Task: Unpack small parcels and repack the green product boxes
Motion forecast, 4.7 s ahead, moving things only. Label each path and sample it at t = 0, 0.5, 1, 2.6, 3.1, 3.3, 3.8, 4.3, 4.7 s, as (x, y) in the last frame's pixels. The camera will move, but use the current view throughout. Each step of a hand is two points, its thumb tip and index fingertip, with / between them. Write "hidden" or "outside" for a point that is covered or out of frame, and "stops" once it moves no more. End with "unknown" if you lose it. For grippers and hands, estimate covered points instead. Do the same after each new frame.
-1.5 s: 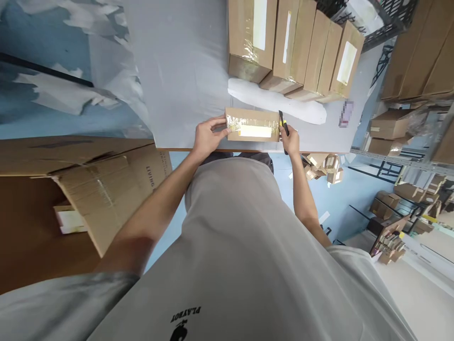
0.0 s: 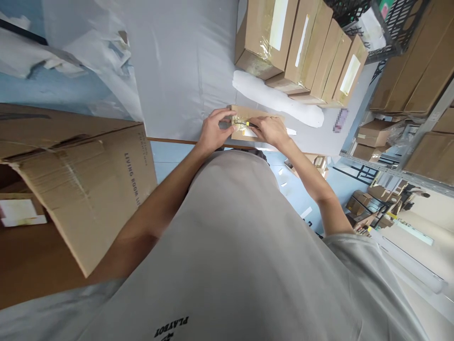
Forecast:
small taped cardboard parcel: (255, 123) (255, 123) (255, 125) hidden (242, 120) (264, 119) (264, 124) stops
black and yellow utility knife: (250, 124) (259, 126) (268, 130) (283, 129) (279, 125) (292, 119) (288, 122) (259, 137) (258, 134)
right hand: (250, 127)/(249, 124) (252, 125)/(250, 126) (270, 130)/(267, 131) (280, 131)/(282, 138) (269, 126)/(272, 132) (281, 120)/(282, 126) (284, 125)/(283, 124) (258, 139)/(255, 126) (258, 138)/(256, 126)

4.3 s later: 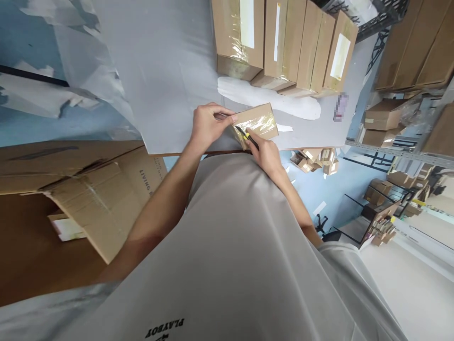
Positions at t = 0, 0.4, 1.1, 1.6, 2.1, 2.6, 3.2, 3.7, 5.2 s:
black and yellow utility knife: (249, 138) (246, 136) (245, 147) (249, 147) (277, 135) (275, 136) (273, 141) (284, 141) (288, 117)
left hand: (236, 118)/(234, 115) (236, 119)/(235, 117) (236, 122)/(236, 120) (234, 120)/(234, 118) (265, 133)/(262, 116) (272, 144)/(264, 132) (267, 149)/(269, 128) (260, 150)/(260, 124) (221, 127)/(218, 128)
right hand: (247, 141)/(244, 128) (247, 140)/(244, 128) (249, 153)/(247, 147) (252, 151)/(251, 141) (275, 137)/(272, 135) (272, 138)/(268, 139) (273, 145)/(269, 146) (277, 140)/(275, 144) (289, 123)/(287, 117)

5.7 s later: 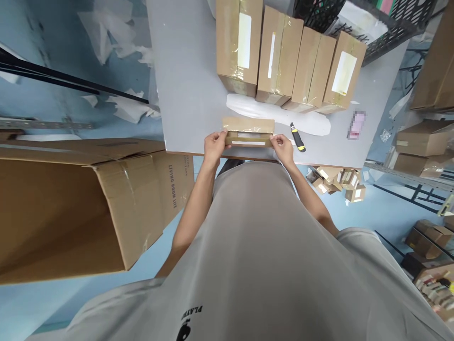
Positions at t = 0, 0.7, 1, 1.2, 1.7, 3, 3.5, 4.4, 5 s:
small taped cardboard parcel: (248, 134) (247, 138) (248, 139) (248, 137) (249, 139) (250, 135) (250, 138) (250, 138) (239, 139)
white foam packing sheet: hidden (246, 132) (246, 132) (246, 132) (246, 132) (249, 133) (248, 137) (195, 104) (214, 116)
left hand: (227, 129)/(224, 138) (240, 152)/(239, 139) (245, 150)/(241, 136) (242, 154)/(231, 135) (246, 143)/(237, 125) (242, 145)/(242, 126) (241, 138)/(246, 134) (188, 116)/(186, 108) (201, 126)/(199, 113)
right hand: (268, 133)/(270, 140) (266, 139)/(266, 122) (255, 135)/(256, 127) (261, 138)/(263, 129) (265, 141)/(266, 136) (259, 148)/(261, 132) (255, 135)/(252, 132) (192, 113)/(189, 106) (251, 138)/(251, 129)

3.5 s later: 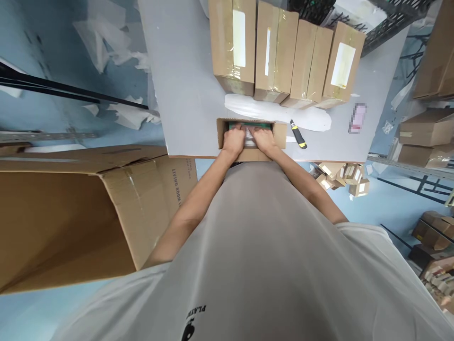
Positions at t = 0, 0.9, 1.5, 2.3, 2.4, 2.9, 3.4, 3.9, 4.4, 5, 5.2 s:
white foam packing sheet: (249, 136) (188, 107) (208, 116) stops
green and pink product box: (253, 127) (253, 127) (253, 127) (251, 132) (251, 132) (251, 134) (252, 132) (253, 128) (249, 119) (265, 112) (256, 104)
left hand: (241, 137)/(246, 133) (188, 118)/(185, 111) (202, 128)/(199, 115) (240, 138)/(242, 125) (239, 137)/(241, 125) (237, 133)/(242, 128) (236, 133)/(242, 126) (231, 137)/(241, 117) (228, 131)/(227, 100) (248, 135)/(243, 116) (240, 129)/(242, 119)
right hand: (256, 134)/(252, 131) (191, 115)/(188, 108) (251, 137)/(252, 128) (263, 134)/(260, 129) (262, 133)/(258, 127) (263, 133)/(259, 127) (263, 134)/(261, 129) (270, 137)/(263, 118) (270, 121)/(277, 85) (275, 96)/(275, 69) (288, 84)/(283, 59)

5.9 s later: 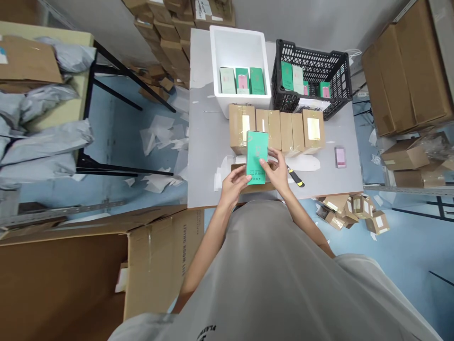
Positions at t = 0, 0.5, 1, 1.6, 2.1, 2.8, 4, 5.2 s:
green and pink product box: (257, 157) (258, 161) (254, 168) (253, 175) (264, 167) (281, 165) (273, 160) (270, 162)
left hand: (251, 176)/(245, 167) (238, 177)/(238, 171) (231, 184)/(233, 181) (240, 191)/(245, 183) (265, 189)/(252, 177) (278, 188)/(270, 179) (279, 183)/(263, 173) (274, 185)/(261, 175)
right hand: (258, 159)/(264, 148) (257, 159)/(274, 144) (253, 170)/(269, 155) (257, 177)/(259, 162) (258, 172)/(277, 150) (285, 166)/(283, 148) (275, 166)/(284, 146) (275, 164)/(285, 145)

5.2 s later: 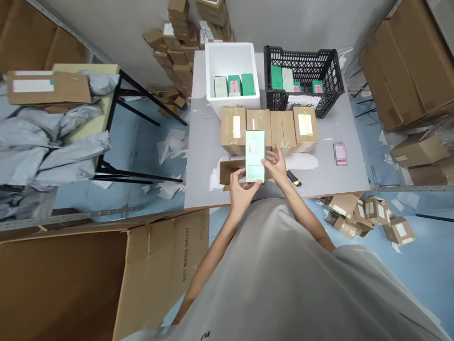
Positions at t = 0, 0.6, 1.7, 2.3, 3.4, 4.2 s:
left hand: (259, 180)/(247, 170) (256, 176)/(247, 168) (259, 175)/(250, 169) (246, 172)/(246, 175) (258, 177)/(253, 168) (253, 174)/(247, 168)

